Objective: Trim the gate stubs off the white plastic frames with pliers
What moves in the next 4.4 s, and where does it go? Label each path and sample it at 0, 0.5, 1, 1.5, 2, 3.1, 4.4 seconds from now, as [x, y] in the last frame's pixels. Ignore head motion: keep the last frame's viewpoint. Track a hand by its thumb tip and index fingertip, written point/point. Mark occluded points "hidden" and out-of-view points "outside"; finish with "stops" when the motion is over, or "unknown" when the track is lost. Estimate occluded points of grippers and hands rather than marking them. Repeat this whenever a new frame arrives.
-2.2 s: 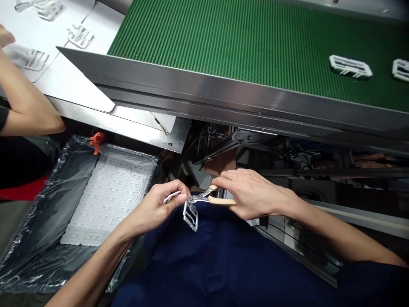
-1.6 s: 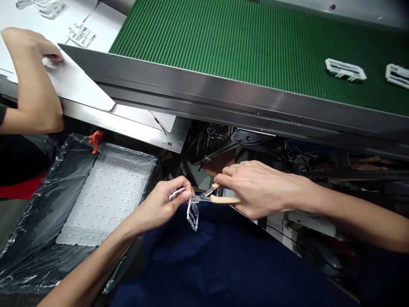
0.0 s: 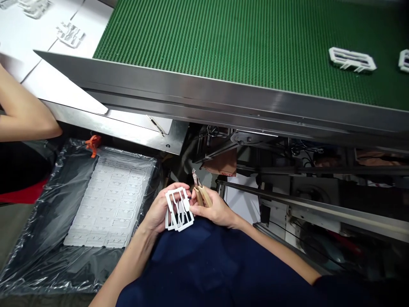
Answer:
wooden-handled cutting pliers: [201, 191] [205, 187] [216, 194] [215, 197] [216, 198] [213, 196] [165, 127]
stack of white plastic frames: [173, 213] [169, 215] [167, 231] [168, 230] [167, 233] [168, 228] [165, 205]
white plastic frame: [180, 209] [179, 206] [183, 222] [184, 223] [184, 225] [184, 222] hidden
left hand: [186, 192]/[187, 187] [169, 181]/[186, 187] [184, 194]/[197, 203] [186, 197]/[198, 204] [186, 198]/[199, 206] [184, 194]/[201, 204] [168, 202]/[168, 198]
right hand: [190, 213]/[194, 200] [197, 202]/[198, 190] [228, 202]/[219, 191] [229, 203]/[219, 191] [228, 202]/[228, 201] [220, 205]/[218, 196] [158, 130]/[168, 128]

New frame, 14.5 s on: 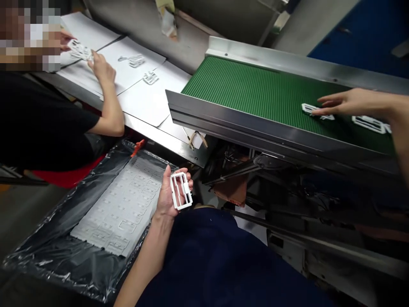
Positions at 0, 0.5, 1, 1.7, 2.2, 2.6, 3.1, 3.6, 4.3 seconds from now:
wooden-handled cutting pliers: [197, 139] [197, 139] [197, 139] [197, 139] [197, 139] [197, 139] [194, 138] [198, 156] [208, 198]
stack of white plastic frames: [180, 191] [184, 189] [188, 188] [192, 205] [193, 205] [189, 207] [170, 229] [162, 235] [171, 221]
white plastic frame: [181, 190] [185, 188] [189, 187] [193, 205] [195, 205] hidden hidden hidden hidden
white plastic frame: hidden [316, 112] [270, 148] [211, 182] [212, 182] [211, 212] [196, 224] [190, 227] [200, 220]
left hand: [170, 167]/[185, 171] [173, 166]/[188, 168] [176, 163]/[194, 167] [199, 186]/[198, 186] [200, 189]/[198, 188] [208, 195]/[204, 194] [190, 204]/[187, 212] [182, 209]/[183, 216] [192, 206]/[189, 212]

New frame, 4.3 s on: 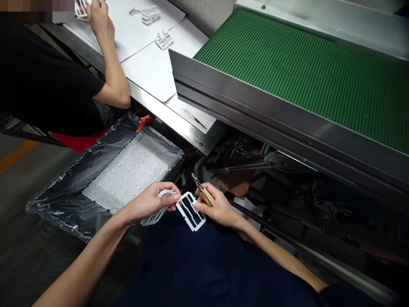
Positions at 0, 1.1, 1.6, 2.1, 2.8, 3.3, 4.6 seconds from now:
wooden-handled cutting pliers: [203, 191] [214, 194] [215, 194] [217, 193] [229, 184] [225, 190] [230, 183]
stack of white plastic frames: [158, 208] [175, 194] [183, 192] [188, 190] [181, 205] [187, 204] [187, 200]
white plastic frame: [190, 211] [192, 213] [195, 213] [198, 212] [196, 209] [193, 203] [192, 197]
left hand: [184, 197]/[181, 201] [192, 192]/[191, 198] [196, 191]/[194, 198] [199, 191]/[196, 197] [198, 192]/[199, 190] [196, 178]/[204, 185] [192, 173]/[204, 177]
right hand: [195, 206]/[197, 195] [227, 201]/[216, 192] [230, 200]/[226, 196] [232, 198]/[228, 193] [232, 193]/[232, 191] [222, 202]/[225, 185] [225, 188]/[227, 189]

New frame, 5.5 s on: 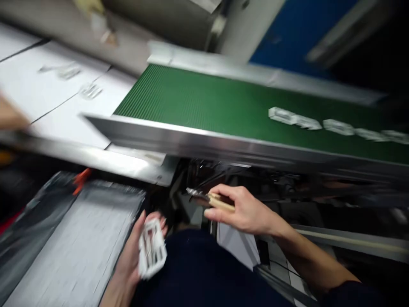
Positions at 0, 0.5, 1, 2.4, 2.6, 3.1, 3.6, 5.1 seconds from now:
wooden-handled cutting pliers: [213, 200] [291, 99] [296, 72] [183, 198] [182, 197] [180, 201] [181, 202] [178, 223]
stack of white plastic frames: [151, 249] [155, 240] [160, 231] [144, 254] [143, 255] [144, 254] [139, 256] [140, 263]
white plastic frame: [283, 116] [283, 116] [271, 106] [174, 226] [173, 227] [171, 228] [173, 229] [168, 254]
right hand: [209, 213]/[213, 205] [292, 116]/[294, 109] [278, 100]/[280, 94] [178, 216]/[181, 212] [178, 217]/[179, 211] [176, 220]/[177, 213] [178, 223]/[177, 213] [173, 245]/[174, 238]

